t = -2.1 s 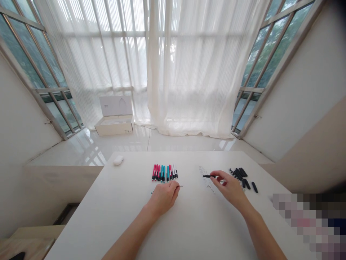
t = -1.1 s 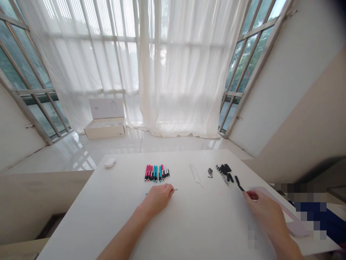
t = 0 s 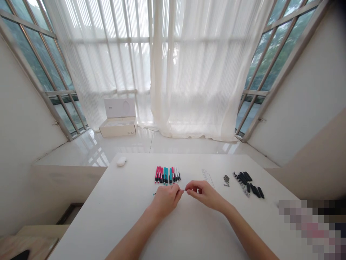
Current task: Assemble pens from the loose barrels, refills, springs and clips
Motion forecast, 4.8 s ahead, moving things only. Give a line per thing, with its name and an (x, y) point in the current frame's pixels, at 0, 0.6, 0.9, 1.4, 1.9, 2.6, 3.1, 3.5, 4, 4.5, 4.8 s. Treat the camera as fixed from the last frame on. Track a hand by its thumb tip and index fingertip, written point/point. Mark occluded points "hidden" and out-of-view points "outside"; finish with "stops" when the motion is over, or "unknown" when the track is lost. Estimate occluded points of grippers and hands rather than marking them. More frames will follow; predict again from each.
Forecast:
teal pen barrel: (167, 192) (166, 191) (167, 193) (169, 194) (169, 193) (153, 172) (151, 176) (153, 174) (154, 175) (149, 177) (151, 172)
thin white pen refill: (181, 190) (181, 187) (182, 190) (185, 192) (188, 187) (213, 184) (211, 183) (212, 184) stops
small dark spring: (185, 190) (218, 180) (226, 186) stops
left hand: (181, 191)/(178, 195) (179, 191)/(178, 194) (179, 192)/(179, 195) (182, 194)/(180, 198) (181, 192)/(181, 196) (156, 171)/(156, 162) (153, 170)/(152, 171) (156, 173)/(158, 171) (149, 178)/(154, 176) (149, 177)/(147, 178) (151, 175)/(152, 175)
right hand: (188, 192)/(186, 194) (220, 181)/(220, 183) (229, 190)/(230, 192) (199, 186)/(198, 188) (194, 184)/(193, 186) (215, 181)/(216, 185) (213, 181)/(213, 184) (213, 180)/(213, 183) (215, 179)/(212, 181) (218, 182)/(217, 186) (217, 181)/(218, 185)

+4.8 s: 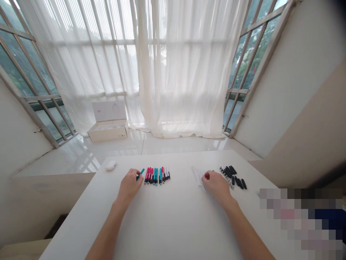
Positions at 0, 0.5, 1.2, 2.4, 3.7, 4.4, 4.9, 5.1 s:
teal pen barrel: (140, 174) (163, 186) (165, 193) (164, 194) (161, 193) (162, 195) stops
thin white pen refill: (202, 181) (188, 177) (180, 183) (174, 190) (175, 190) (176, 193) stops
small dark spring: (212, 180) (212, 180) (212, 180) (212, 180) (213, 180) (182, 193) stops
left hand: (140, 177)/(141, 177) (165, 191)/(169, 188) (171, 192)/(174, 196) (171, 193)/(172, 195) (170, 194)/(168, 198) (171, 195)/(173, 196) stops
right hand: (205, 177)/(205, 181) (188, 175)/(186, 176) (179, 183)/(178, 185) (175, 191)/(176, 194) (216, 182)/(217, 185) (188, 197)/(187, 199) stops

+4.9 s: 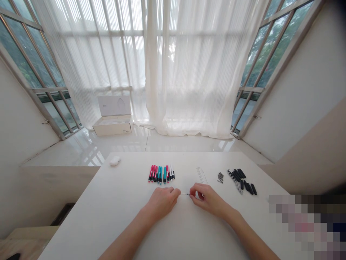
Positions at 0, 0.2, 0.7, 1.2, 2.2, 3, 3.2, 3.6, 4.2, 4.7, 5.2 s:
black pen grip: (254, 189) (254, 189) (254, 189) (253, 188) (210, 179) (187, 188) (188, 187) (185, 189) (183, 194) stops
small dark spring: (188, 194) (187, 194) (185, 196) (185, 196) (183, 193) (181, 189) (181, 188) hidden hidden hidden hidden
right hand: (194, 198)/(193, 199) (192, 197)/(192, 200) (190, 196)/(190, 198) (250, 182)/(252, 185) (211, 177)/(209, 176) (190, 189)/(191, 188) (190, 189)/(190, 187) (188, 192)/(188, 191) (188, 196)/(187, 192) (188, 198)/(187, 196) (189, 198)/(188, 199)

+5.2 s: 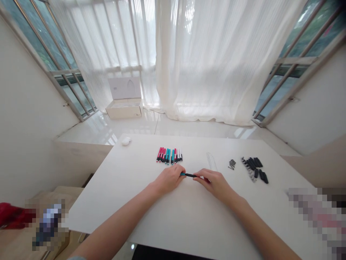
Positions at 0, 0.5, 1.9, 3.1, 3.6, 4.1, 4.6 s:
silver pen tip: hidden hidden hidden hidden (256, 181) (253, 178) (213, 167)
right hand: (196, 180)/(195, 180) (196, 172)/(199, 179) (192, 173)/(192, 177) (211, 162)/(210, 162) (251, 167)/(255, 172) (252, 178)/(261, 185) (215, 168)/(214, 169)

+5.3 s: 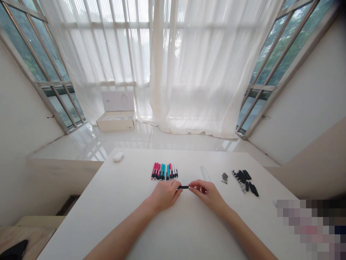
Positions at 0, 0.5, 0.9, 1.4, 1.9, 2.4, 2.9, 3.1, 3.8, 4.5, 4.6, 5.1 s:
teal pen barrel: (173, 188) (175, 188) (174, 188) (175, 188) (177, 188) (145, 160) (132, 164) (130, 169) stops
black pen grip: (184, 187) (185, 188) (185, 187) (186, 188) (187, 187) (150, 154) (136, 159) stops
silver pen tip: (190, 187) (190, 188) (190, 188) (191, 188) (191, 187) (153, 151) (138, 156) stops
red pen barrel: (154, 170) (154, 170) (154, 170) (154, 170) (154, 170) (154, 170) (154, 170) (154, 170) (149, 166) (180, 187) (179, 185) (181, 188)
thin white pen refill: hidden hidden hidden hidden hidden hidden hidden (215, 188) (214, 186) (217, 180) (217, 180) (204, 178)
left hand: (181, 191)/(180, 190) (182, 190)/(179, 191) (181, 190)/(179, 191) (181, 189)/(180, 191) (182, 189)/(179, 189) (145, 163)/(148, 156) (139, 165)/(140, 164) (154, 170)/(156, 170) (148, 168)/(149, 166) (178, 190)/(182, 191) (177, 189)/(181, 188) (180, 191)/(180, 191)
right hand: (191, 188)/(189, 189) (192, 190)/(191, 193) (192, 190)/(191, 192) (192, 189)/(191, 194) (192, 186)/(194, 194) (200, 180)/(197, 180) (205, 176)/(204, 181) (216, 171)/(214, 175) (214, 179)/(212, 182) (220, 182)/(220, 186) (220, 182)/(220, 186) (202, 179)/(203, 180)

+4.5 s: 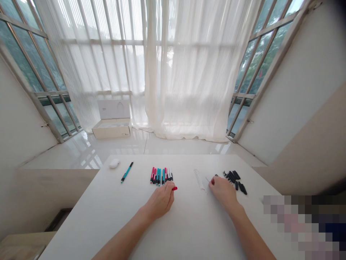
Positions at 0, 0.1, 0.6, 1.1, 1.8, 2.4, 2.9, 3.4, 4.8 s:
thin white pen refill: (209, 181) (209, 181) (196, 179) (190, 185) (181, 191) (183, 195) (181, 191) (180, 190) (179, 194)
small dark spring: hidden hidden (216, 182) (216, 182) (216, 182) (216, 182) (215, 182) (187, 190) (180, 193)
left hand: (172, 192)/(176, 193) (172, 191)/(175, 191) (175, 193)/(175, 194) (175, 194)/(175, 194) (176, 195)/(175, 195) (177, 197)/(175, 198) (175, 194)/(173, 196) (175, 193)/(173, 195) (177, 198)/(176, 197)
right hand: (212, 184)/(213, 187) (212, 184)/(212, 187) (195, 181)/(196, 181) (187, 188)/(188, 189) (183, 194)/(183, 195) (193, 186)/(192, 188) (217, 184)/(216, 185) (190, 191)/(189, 193) (181, 196)/(181, 195)

